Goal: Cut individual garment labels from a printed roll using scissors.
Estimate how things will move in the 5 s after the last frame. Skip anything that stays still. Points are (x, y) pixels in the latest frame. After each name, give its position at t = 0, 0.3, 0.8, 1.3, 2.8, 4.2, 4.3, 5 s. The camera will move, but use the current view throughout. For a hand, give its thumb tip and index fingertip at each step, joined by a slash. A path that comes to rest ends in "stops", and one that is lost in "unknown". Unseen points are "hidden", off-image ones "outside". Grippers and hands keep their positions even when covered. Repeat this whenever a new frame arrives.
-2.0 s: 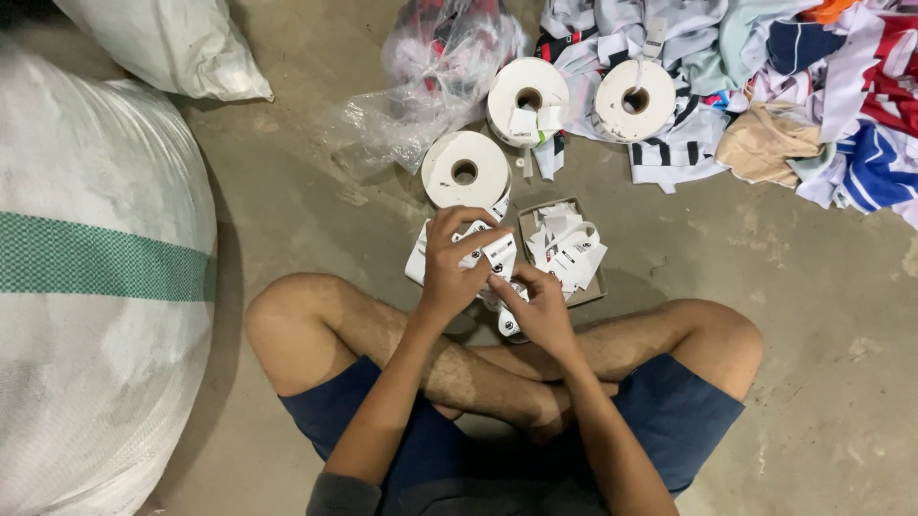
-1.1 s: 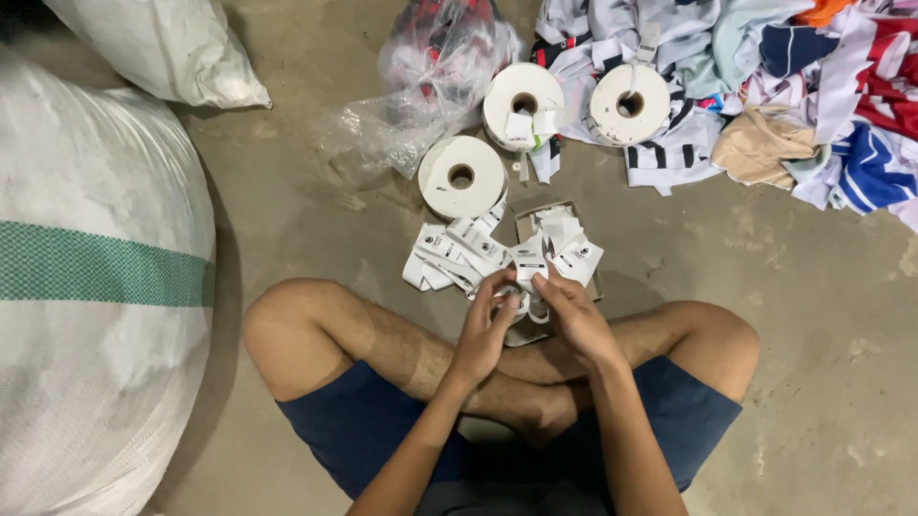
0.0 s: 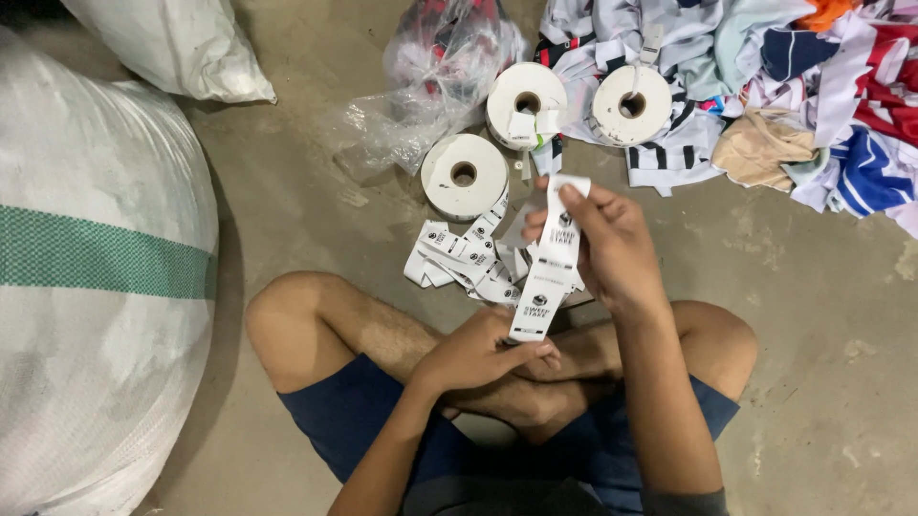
white printed label strip: (545, 275) (483, 269) (484, 246) (499, 263) (499, 242) (507, 261) (494, 238) (501, 266)
left hand: (556, 348)/(551, 359) (507, 285)/(544, 282) (437, 178)/(461, 141) (485, 189)/(522, 153) (492, 273)/(533, 240) (490, 304)/(501, 226) (541, 315)/(571, 270) (483, 275)/(495, 212)
right hand: (562, 190)/(537, 182) (552, 244)/(498, 262) (546, 293)/(533, 277) (498, 333)/(491, 339) (553, 316)/(537, 325) (560, 314)/(550, 335) (546, 307)/(539, 331) (544, 305)/(526, 328)

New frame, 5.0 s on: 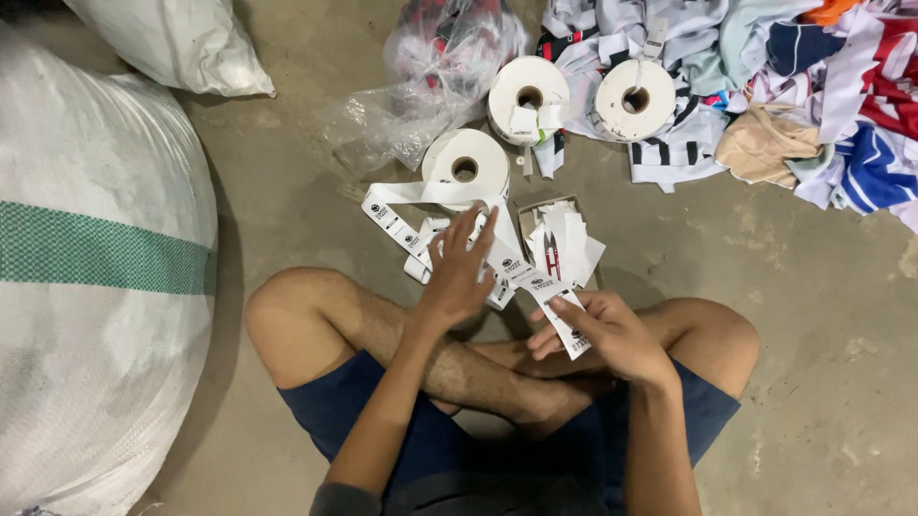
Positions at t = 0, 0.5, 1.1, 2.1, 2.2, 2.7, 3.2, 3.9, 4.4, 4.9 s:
white printed label strip: (505, 261) (488, 269) (479, 251) (473, 246) (471, 248) (474, 257) (475, 262) stops
red thread snips: (552, 257) (552, 257) (552, 257) (544, 250) (549, 245) (554, 283) (559, 293) (561, 287) stops
left hand: (487, 270)/(499, 207) (519, 304)/(538, 281) (504, 304)/(493, 232) (494, 287)/(487, 266) (497, 286)/(484, 267) (527, 320)/(527, 273) (531, 330)/(538, 288) (536, 333)/(546, 293) stops
right hand: (548, 300)/(529, 323) (498, 323)/(497, 356) (559, 262)/(572, 266) (550, 261)/(560, 263) (557, 260)/(569, 262) (560, 302)/(541, 309) (552, 321)/(541, 312) stops

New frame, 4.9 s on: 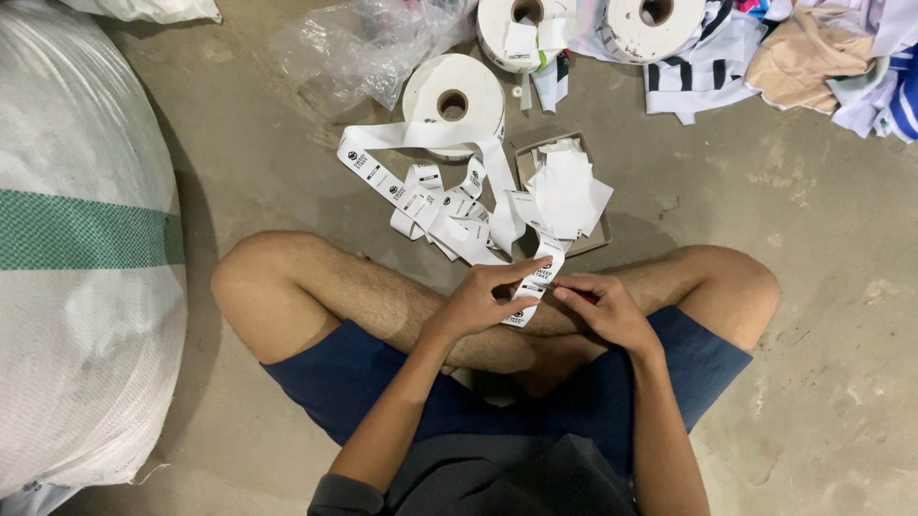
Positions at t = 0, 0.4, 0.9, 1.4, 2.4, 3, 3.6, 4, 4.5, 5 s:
red thread snips: (572, 291) (572, 291) (574, 292) (573, 292) (577, 267) (569, 268) (567, 277) (577, 290) stops
left hand: (541, 303)/(552, 258) (542, 304)/(554, 258) (540, 306)/(550, 260) (541, 305)/(553, 258) (505, 264)/(504, 208) (509, 267)/(536, 240) (527, 284)/(528, 235) (530, 301)/(541, 251) (534, 304)/(547, 258) (539, 308)/(555, 262)
right hand: (550, 291)/(536, 281) (552, 292)/(537, 282) (553, 291)/(536, 283) (552, 292)/(535, 283) (541, 269)/(547, 274) (528, 270)/(538, 276) (572, 274)/(555, 270) (574, 297)/(563, 285) (562, 296)/(550, 284) (559, 297)/(546, 285)

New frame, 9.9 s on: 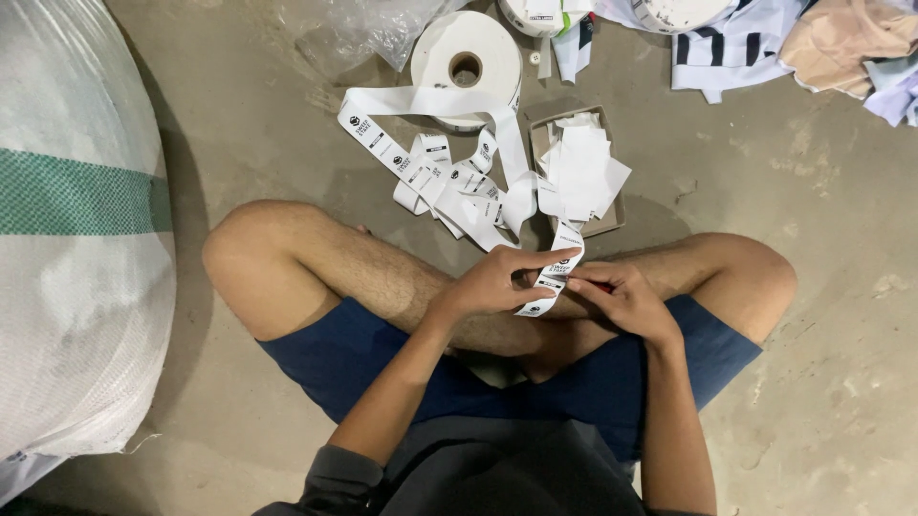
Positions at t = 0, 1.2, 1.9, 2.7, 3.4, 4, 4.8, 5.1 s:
red thread snips: (579, 280) (614, 256) (687, 184) (620, 201) (586, 244) (584, 246) (595, 268) (594, 269)
single cut white label: hidden (538, 287) (596, 182) hidden hidden hidden hidden hidden
left hand: (556, 297)/(580, 248) (545, 283)/(546, 218) (514, 250)/(538, 203) (535, 253)/(525, 211) (527, 234)/(528, 229) (537, 251)/(538, 219) (537, 274)/(549, 238) (540, 279)/(558, 242)
right hand: (563, 284)/(547, 274) (563, 266)/(577, 260) (631, 170)/(664, 198) (573, 192)/(589, 226) (528, 254)/(577, 263) (539, 263)/(576, 270) (581, 268)/(571, 255) (582, 276)/(575, 263)

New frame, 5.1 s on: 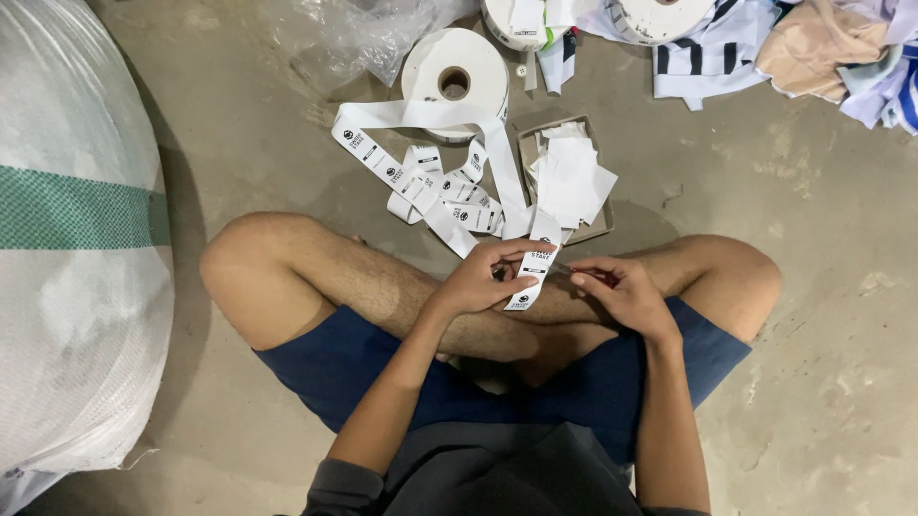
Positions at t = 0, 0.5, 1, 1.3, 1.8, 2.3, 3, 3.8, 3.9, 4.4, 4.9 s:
red thread snips: (585, 272) (597, 242) (595, 239) (590, 240) (591, 239) (588, 238) (599, 238) (589, 228) (595, 225) (613, 231) (623, 241)
left hand: (532, 282)/(548, 246) (520, 261)/(534, 224) (523, 245)/(555, 205) (526, 245)/(542, 234) (485, 227)/(484, 252) (538, 245)/(551, 228) (523, 249)/(564, 228) (541, 244)/(546, 234) (541, 247)/(555, 234) (524, 217)/(531, 210) (542, 256)/(549, 234)
right hand: (573, 279)/(567, 267) (552, 244)/(558, 246) (561, 238)/(562, 247) (556, 237)/(557, 244) (559, 238)/(561, 248) (558, 238)/(558, 246) (566, 236)/(567, 244) (575, 230)/(559, 222) (583, 231)/(564, 221) (605, 226)/(582, 239) (569, 234)/(608, 246)

